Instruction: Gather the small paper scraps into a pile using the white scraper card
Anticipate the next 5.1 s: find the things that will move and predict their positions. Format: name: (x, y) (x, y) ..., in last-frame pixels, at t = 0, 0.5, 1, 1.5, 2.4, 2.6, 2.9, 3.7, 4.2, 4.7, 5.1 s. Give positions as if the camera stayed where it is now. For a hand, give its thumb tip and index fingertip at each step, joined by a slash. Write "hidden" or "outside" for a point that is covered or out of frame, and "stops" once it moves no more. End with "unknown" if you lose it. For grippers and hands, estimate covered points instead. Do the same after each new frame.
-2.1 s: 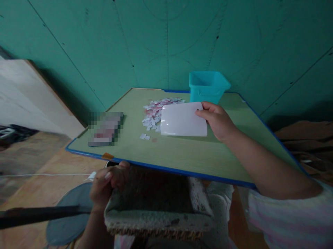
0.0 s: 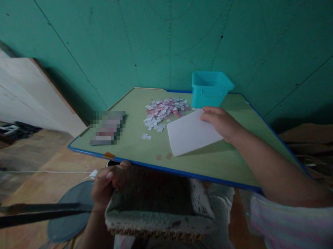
white scraper card: (194, 132) (177, 130) (171, 139) (167, 145) (165, 151) (168, 132) (193, 105) (191, 116) (193, 112) (191, 117) (187, 120)
small pink paper scrap: (169, 156) (165, 154) (163, 159) (162, 164) hidden hidden hidden hidden hidden hidden hidden
right hand: (200, 118)/(200, 118) (191, 127)/(189, 124) (184, 134)/(183, 132) (181, 139)/(179, 138) (181, 147)/(181, 144) (185, 128)/(184, 125) (204, 105)/(203, 101) (203, 111)/(200, 110) (205, 110)/(203, 107) (203, 112)/(200, 111) (199, 117)/(200, 117)

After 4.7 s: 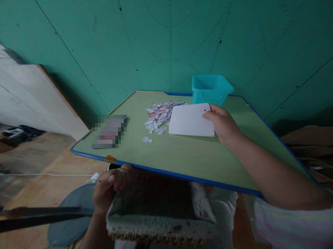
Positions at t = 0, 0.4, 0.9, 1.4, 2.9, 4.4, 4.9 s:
white scraper card: (191, 120) (187, 123) (180, 131) (172, 138) (172, 126) (195, 110) (191, 113)
right hand: (203, 115)/(201, 114) (199, 120)/(201, 120) (192, 128)/(190, 125) (185, 137)/(183, 132) (188, 126)/(186, 120) (205, 112)/(204, 111) (203, 114)/(202, 114)

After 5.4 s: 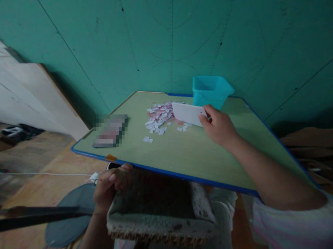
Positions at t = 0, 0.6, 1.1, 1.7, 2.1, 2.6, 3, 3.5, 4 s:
white scraper card: (189, 114) (186, 118) (189, 118) (189, 120) (194, 116) (196, 116) (198, 113) (194, 119) (189, 128)
small pink paper scrap: hidden hidden hidden hidden (170, 139) (170, 139) (170, 139) (170, 139) (165, 150)
right hand: (201, 116)/(199, 114) (199, 118)/(198, 116) (202, 117)/(200, 115) (202, 117)/(201, 118) (205, 115)/(205, 117) (208, 113)/(209, 116) (212, 111)/(209, 111) (207, 114)/(205, 114) (201, 119)/(198, 117)

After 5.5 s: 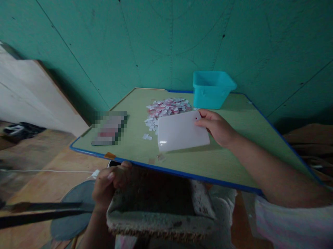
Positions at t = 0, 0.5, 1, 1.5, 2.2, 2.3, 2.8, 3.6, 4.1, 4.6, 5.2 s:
white scraper card: (183, 131) (182, 137) (187, 122) (171, 137) (166, 147) (165, 147) (164, 150) (187, 104) (185, 119) (187, 124) (183, 125)
small pink paper scrap: (160, 157) (160, 161) (160, 162) (160, 162) (159, 165) (157, 168) (156, 168) hidden hidden hidden hidden
small pink paper scrap: hidden hidden (169, 143) (164, 156) (166, 165) (163, 169) (161, 169) hidden hidden hidden hidden
right hand: (194, 124)/(190, 120) (192, 128)/(189, 125) (199, 118)/(197, 114) (185, 137)/(183, 132) (181, 145)/(181, 141) (180, 146)/(180, 142) (179, 149)/(180, 145) (203, 107)/(201, 105) (197, 115)/(196, 115) (198, 116)/(197, 116) (194, 118)/(192, 117)

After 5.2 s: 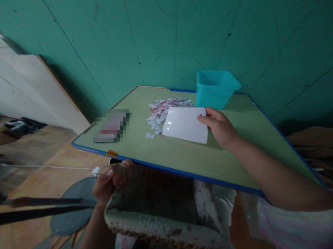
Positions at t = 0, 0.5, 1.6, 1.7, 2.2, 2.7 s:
white scraper card: (186, 124) (187, 126) (182, 125) (180, 127) (176, 133) (168, 146)
cloth-lined wicker basket: (163, 206) (163, 204) (168, 215) (161, 208) (156, 201) (157, 200)
small pink paper scrap: hidden (161, 141) (161, 144) (161, 144) (161, 144) (155, 161)
left hand: (113, 172)/(117, 187) (115, 172)/(120, 187) (113, 175)/(120, 187) (101, 177)/(113, 186) (99, 171)/(110, 182) (100, 171)/(111, 181)
right hand: (198, 118)/(195, 116) (198, 118)/(195, 117) (195, 119)/(192, 116) (193, 121)/(190, 119) (189, 128)/(186, 125) (183, 143)/(180, 140)

